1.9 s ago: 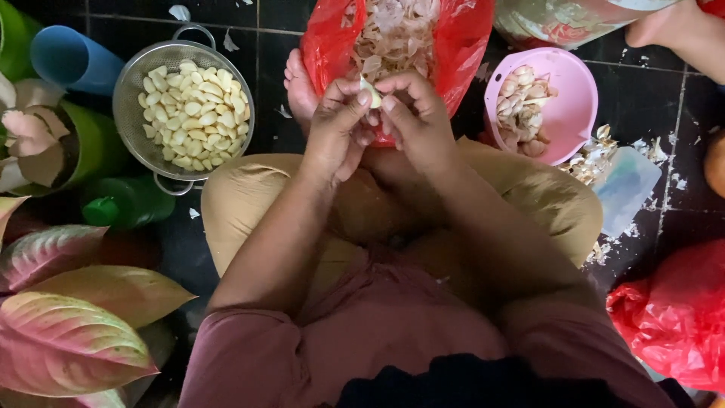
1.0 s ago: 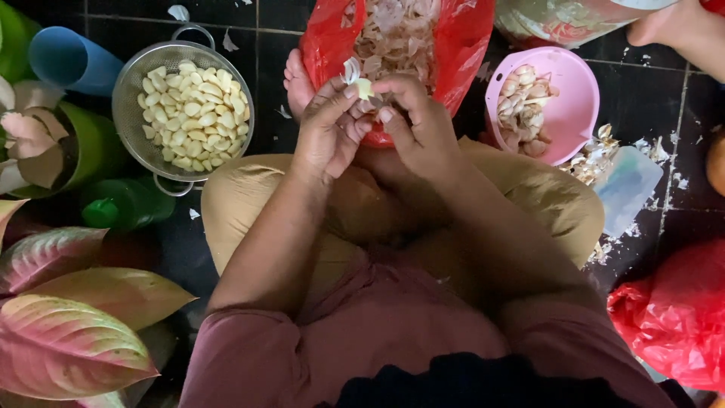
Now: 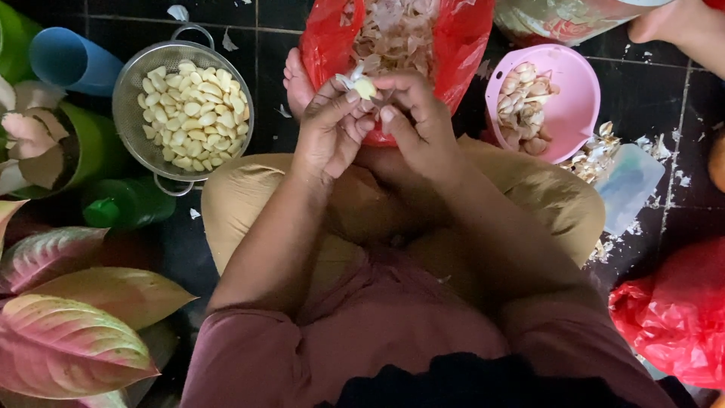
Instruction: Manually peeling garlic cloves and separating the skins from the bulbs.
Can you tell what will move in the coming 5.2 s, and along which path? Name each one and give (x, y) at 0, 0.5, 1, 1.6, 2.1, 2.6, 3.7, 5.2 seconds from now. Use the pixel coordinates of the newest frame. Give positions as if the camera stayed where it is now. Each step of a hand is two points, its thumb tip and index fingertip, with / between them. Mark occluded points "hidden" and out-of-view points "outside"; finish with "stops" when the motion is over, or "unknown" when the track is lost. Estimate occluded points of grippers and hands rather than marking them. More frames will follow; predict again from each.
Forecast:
pale garlic clove: (365, 88) (374, 93) (373, 103) (373, 94) (374, 98) (330, 63) hidden hidden
left hand: (350, 95)/(350, 83) (358, 100)/(360, 84) (361, 100)/(367, 74) (372, 110)/(365, 87) (372, 110)/(368, 92) (322, 79)/(317, 50) (317, 68)/(280, 24) (393, 81)/(405, 72)
right hand: (386, 113)/(379, 81) (394, 97)/(390, 83) (406, 87)/(400, 70) (385, 105)/(378, 80) (393, 95)/(389, 87) (459, 77)/(463, 48) (558, 105)/(555, 98) (465, 90)/(461, 92)

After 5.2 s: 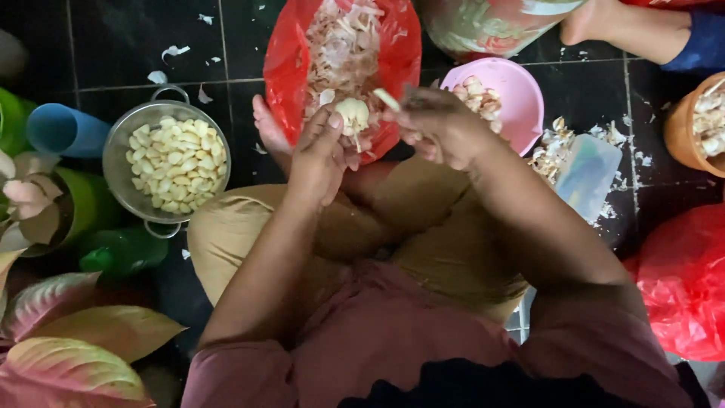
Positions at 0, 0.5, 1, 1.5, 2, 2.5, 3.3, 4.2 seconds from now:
cream garlic bulb: (351, 116) (381, 132) (388, 130) (467, 119) hidden hidden hidden hidden
left hand: (333, 118)/(345, 107) (366, 130)/(379, 119) (374, 125)/(385, 121) (455, 134)/(443, 96) (316, 171)/(326, 149) (291, 161)/(303, 141) (290, 143)/(274, 115) (320, 116)/(307, 83)
right hand: (398, 115)/(398, 117) (535, 109)/(538, 84) (484, 150)/(464, 150) (515, 106)/(504, 82) (459, 141)/(450, 136) (457, 132)/(455, 133) (455, 137)/(448, 118) (329, 72)/(318, 85)

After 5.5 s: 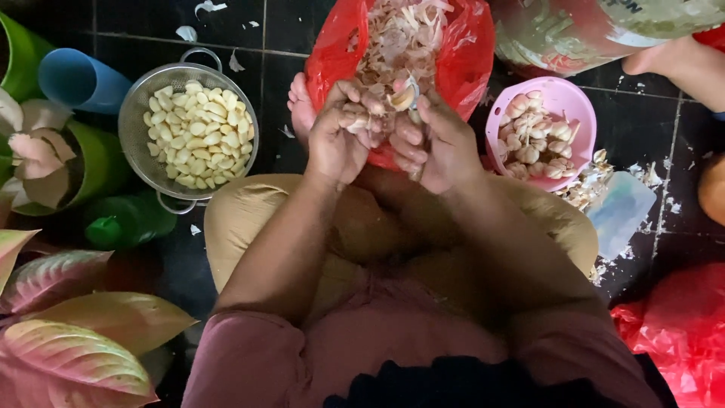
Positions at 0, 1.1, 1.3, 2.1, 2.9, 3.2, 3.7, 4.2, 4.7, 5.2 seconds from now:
small paring knife: (415, 111) (417, 117) (411, 133) hidden hidden hidden (406, 118) (403, 118) hidden hidden
white garlic bulb: (360, 118) (366, 124) (372, 133) (370, 132) (371, 145) (361, 129) (357, 120) (361, 120) (355, 120) (354, 121)
left hand: (353, 112)/(353, 93) (354, 112)/(366, 91) (375, 113)/(367, 103) (378, 112)/(375, 96) (392, 130)/(394, 123) (389, 122)/(386, 113) (387, 118)/(385, 105) (387, 116)/(386, 97) (378, 114)/(375, 101) (378, 116)/(370, 108)
right hand: (422, 97)/(407, 90) (423, 102)/(386, 90) (411, 115)/(388, 97) (402, 121)/(398, 97) (408, 114)/(403, 110) (406, 111)/(401, 109) (409, 108)/(406, 110) (408, 109)/(406, 112) (409, 122)/(402, 78) (402, 121)/(396, 100)

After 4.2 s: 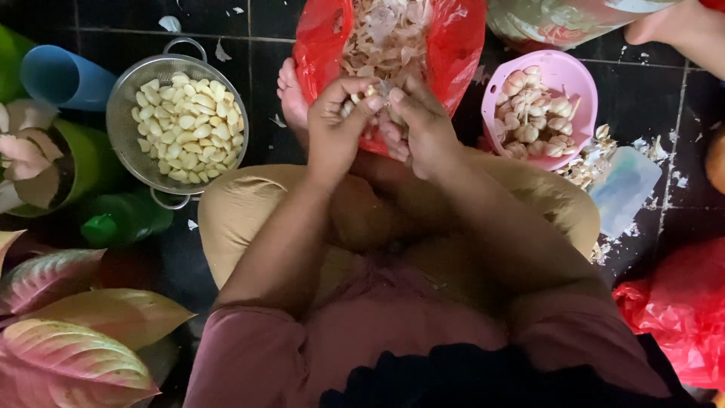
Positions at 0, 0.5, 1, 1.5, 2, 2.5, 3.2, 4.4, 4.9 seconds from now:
metal colander of peeled garlic: (178, 124) (178, 124) (178, 124) (178, 124) (178, 124) (178, 124) (178, 124) (173, 115) (209, 101)
small garlic clove: (370, 92) (364, 90) (366, 89) (366, 88) (372, 94) (364, 85) (355, 97) hidden hidden
left hand: (374, 103)/(371, 83) (364, 101)/(360, 87) (364, 103)/(356, 95) (362, 98)/(356, 91) (362, 101)/(363, 91) (365, 95)/(364, 82) (372, 108)/(369, 87) (219, 93)/(219, 100) (252, 65)/(258, 69)
right hand: (394, 94)/(393, 98) (395, 108)/(386, 62) (389, 107)/(381, 85) (391, 109)/(381, 83) (393, 96)/(386, 93) (387, 97)/(379, 92) (388, 112)/(381, 85) (426, 62)/(421, 46) (411, 78)/(400, 57)

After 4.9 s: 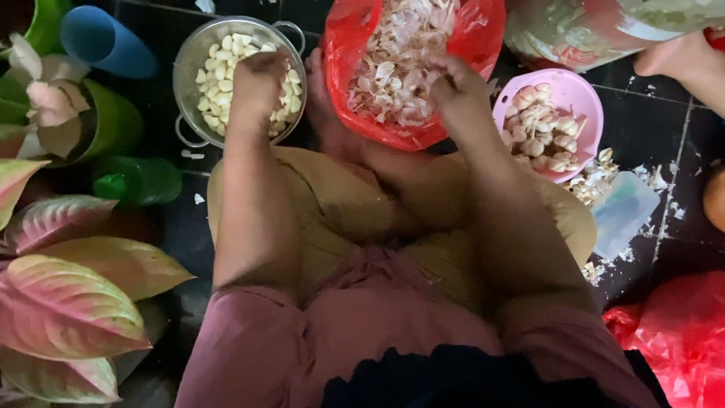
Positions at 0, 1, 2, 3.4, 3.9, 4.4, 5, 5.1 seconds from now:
small paring knife: hidden hidden (418, 102) hidden (429, 112) hidden hidden hidden
white garlic bulb: hidden (371, 95) hidden (382, 117) stops
left hand: (283, 54)/(287, 60) (394, 91)/(385, 79) (390, 87)/(385, 55) (392, 94)/(392, 86) (393, 92)/(402, 71) (392, 93)/(390, 81) (390, 88)/(398, 66) (398, 90)/(397, 84)
right hand: (434, 79)/(426, 59) (414, 97)/(412, 71) (425, 87)/(428, 88) (412, 108)/(412, 85) (425, 90)/(418, 78) (410, 106)/(410, 86) (417, 91)/(410, 81) (412, 96)/(409, 84)

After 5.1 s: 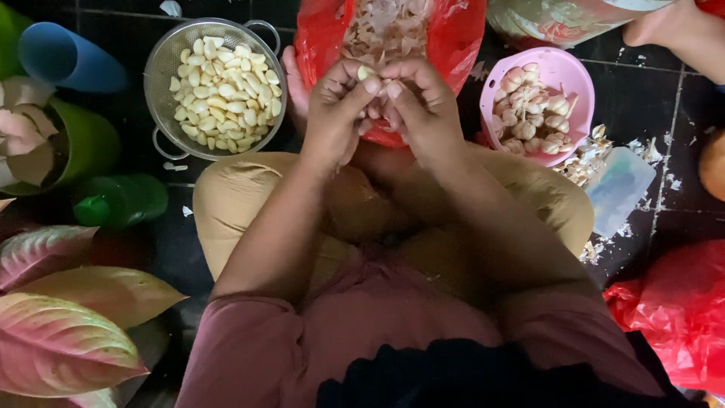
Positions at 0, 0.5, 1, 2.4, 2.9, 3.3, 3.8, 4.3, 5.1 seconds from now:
white garlic bulb: (358, 114) (353, 112) (354, 116) (323, 70) (363, 68) (363, 60) (359, 67) (375, 76) (358, 83)
small garlic clove: (366, 74) (359, 75) (371, 88) hidden hidden hidden hidden hidden hidden
left hand: (373, 82)/(373, 76) (361, 81)/(363, 59) (361, 80)/(367, 81) (319, 103)/(320, 47) (374, 97)/(364, 45) (342, 68)/(350, 53) (357, 78)/(361, 55) (357, 77)/(360, 67) (343, 82)/(354, 60)
right hand: (390, 88)/(385, 75) (383, 98)/(379, 59) (381, 95)/(378, 80) (403, 81)/(410, 49) (385, 91)/(378, 60) (386, 91)/(379, 76) (381, 96)/(381, 59) (389, 93)/(384, 61) (428, 77)/(408, 53)

